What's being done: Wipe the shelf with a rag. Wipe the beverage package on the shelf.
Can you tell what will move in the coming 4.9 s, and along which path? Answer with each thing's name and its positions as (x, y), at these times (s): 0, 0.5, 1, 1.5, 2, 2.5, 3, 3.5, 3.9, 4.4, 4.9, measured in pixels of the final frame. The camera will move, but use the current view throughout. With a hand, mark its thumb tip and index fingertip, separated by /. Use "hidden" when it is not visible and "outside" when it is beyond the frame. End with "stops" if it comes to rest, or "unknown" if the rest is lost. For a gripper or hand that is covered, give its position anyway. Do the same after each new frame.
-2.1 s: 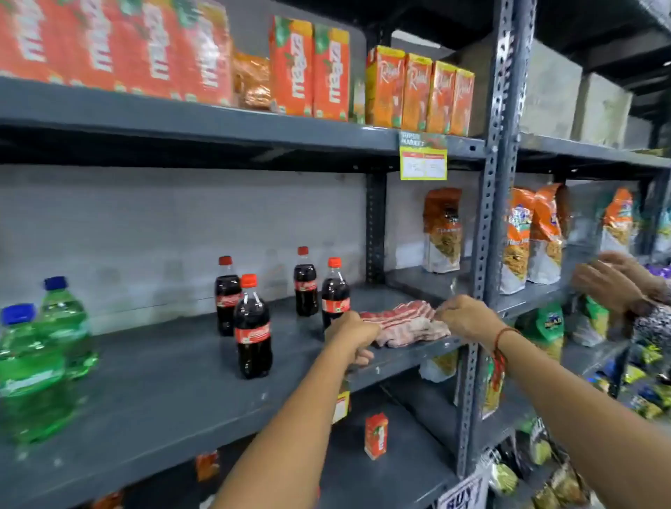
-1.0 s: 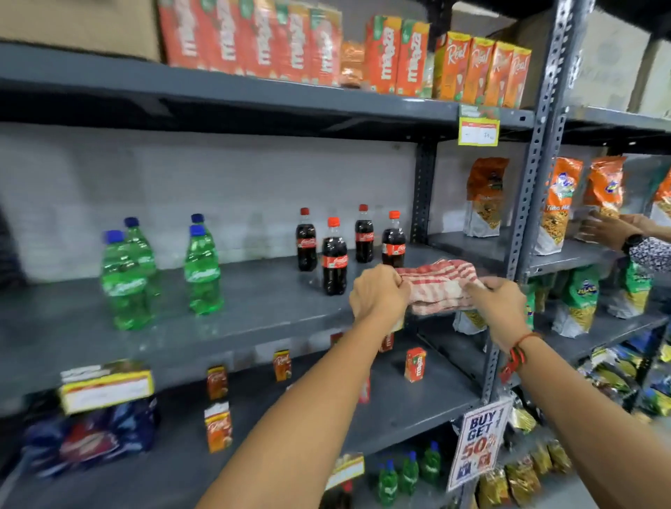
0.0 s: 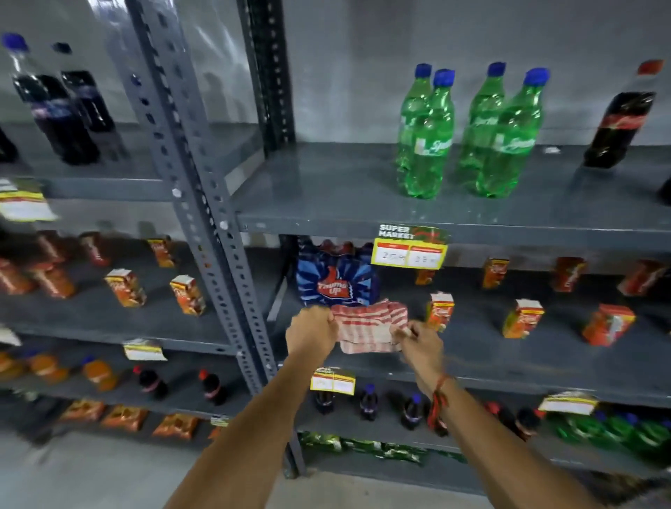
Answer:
red and white striped rag: (369, 326) (353, 338) (350, 334) (351, 337) (352, 340) (423, 353) (421, 364) (455, 361) (503, 373) (518, 379) (616, 393)
left hand: (327, 323)/(327, 334) (324, 340)/(321, 347) (309, 323)/(300, 305) (308, 328)/(298, 308) (308, 330)/(300, 309) (309, 327)/(301, 309) (349, 334)/(338, 315) (363, 336)/(352, 315) (396, 345)/(379, 324) (439, 359)/(419, 343) (501, 371)/(481, 350)
right hand: (397, 332)/(402, 343) (371, 353)/(387, 354) (329, 354)/(341, 327) (331, 341)/(330, 336) (324, 341)/(324, 332) (413, 366)/(403, 333) (400, 408)/(391, 368) (445, 385)/(422, 352) (473, 416)/(466, 373) (503, 428)/(480, 385) (597, 437)/(583, 397)

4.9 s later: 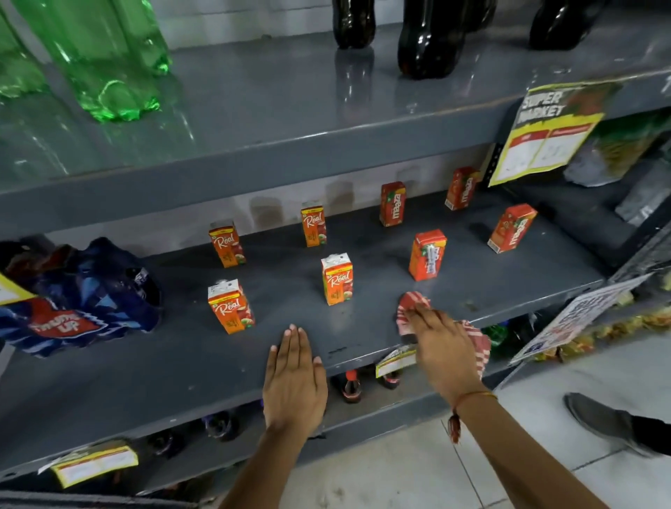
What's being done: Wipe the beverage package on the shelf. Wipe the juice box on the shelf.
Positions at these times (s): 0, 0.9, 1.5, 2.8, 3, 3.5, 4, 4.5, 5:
red and white striped rag: (442, 331) (543, 303) (537, 292) (541, 217) (516, 197) (488, 190) (524, 224) (564, 267) (486, 259)
left hand: (315, 359)/(297, 334) (398, 319)/(375, 303) (402, 317)/(376, 299) (501, 273)/(481, 257) (503, 272)/(485, 252) (502, 273)/(485, 253) (512, 273)/(488, 251) (513, 303)/(491, 285) (432, 305)/(407, 279)
right hand: (432, 386)/(418, 342) (551, 355)/(531, 317) (540, 326)/(521, 291) (543, 221)/(529, 192) (520, 203)/(508, 176) (488, 197)/(470, 182) (517, 225)/(497, 215) (571, 278)/(537, 266) (466, 243)/(457, 229)

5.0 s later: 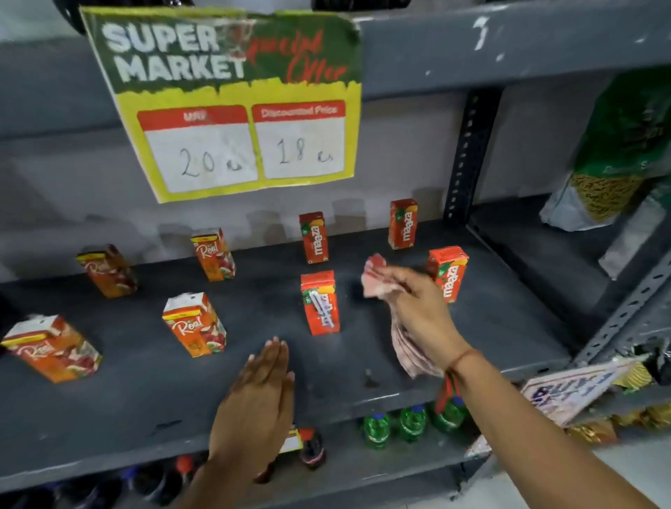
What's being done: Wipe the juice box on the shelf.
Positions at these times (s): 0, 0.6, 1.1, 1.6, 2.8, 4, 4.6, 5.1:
red and white striped rag: (398, 315) (354, 249) (370, 281) (389, 386) (270, 257) (180, 476) (126, 341) (174, 275)
left hand: (290, 375)/(278, 333) (287, 366)/(285, 351) (285, 378)/(281, 349) (278, 386)/(279, 342) (162, 371)/(164, 344) (133, 398)/(148, 349) outside outside
right hand: (377, 291)/(361, 272) (347, 244)/(342, 234) (365, 282)/(354, 273) (395, 399)/(355, 374) (249, 262)/(255, 248) (211, 478)/(131, 470) (121, 316)/(122, 289) (143, 282)/(157, 255)

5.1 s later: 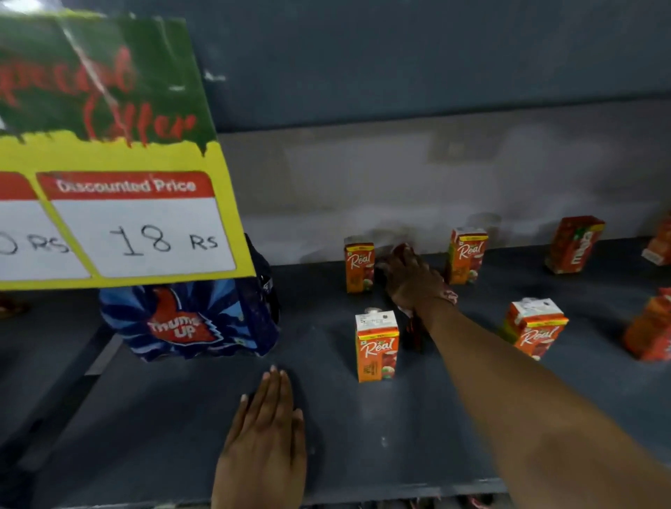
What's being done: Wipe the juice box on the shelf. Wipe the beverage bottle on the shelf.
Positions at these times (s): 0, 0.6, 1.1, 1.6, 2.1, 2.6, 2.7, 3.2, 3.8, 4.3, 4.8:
red and white striped rag: (412, 275) (431, 331) (434, 437) (303, 366) (311, 318) (311, 357) (308, 373) (235, 431) outside (215, 460) (235, 462)
left hand: (295, 410)/(283, 384) (298, 420)/(278, 383) (292, 432)/(277, 368) (175, 443)/(162, 391) (178, 440)/(169, 405) (172, 440)/(164, 391) (169, 443)/(162, 388) (145, 475)/(135, 442) (106, 483)/(94, 423) (120, 469)/(117, 428) (158, 454)/outside
right hand: (384, 280)/(386, 252) (402, 325)/(394, 288) (348, 370)/(340, 317) (311, 361)/(304, 314) (297, 319)/(297, 294) (288, 357)/(300, 330) (284, 371)/(300, 333) (226, 439)/(206, 377) outside (235, 452)/(178, 448) (284, 405)/(284, 389)

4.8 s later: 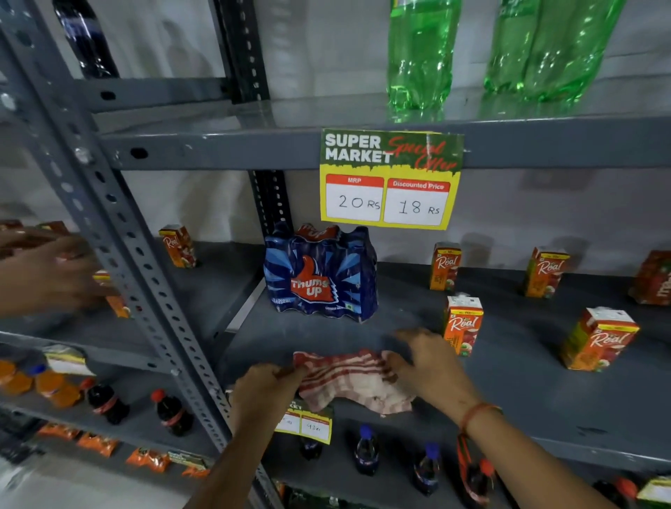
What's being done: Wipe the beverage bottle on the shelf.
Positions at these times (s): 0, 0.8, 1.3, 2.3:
red and white striped rag: (351, 380) (438, 379) hidden outside
left hand: (306, 360)/(288, 399) (382, 352)/(367, 373) unknown
right hand: (386, 352)/(383, 344) (478, 365)/(542, 397) unknown

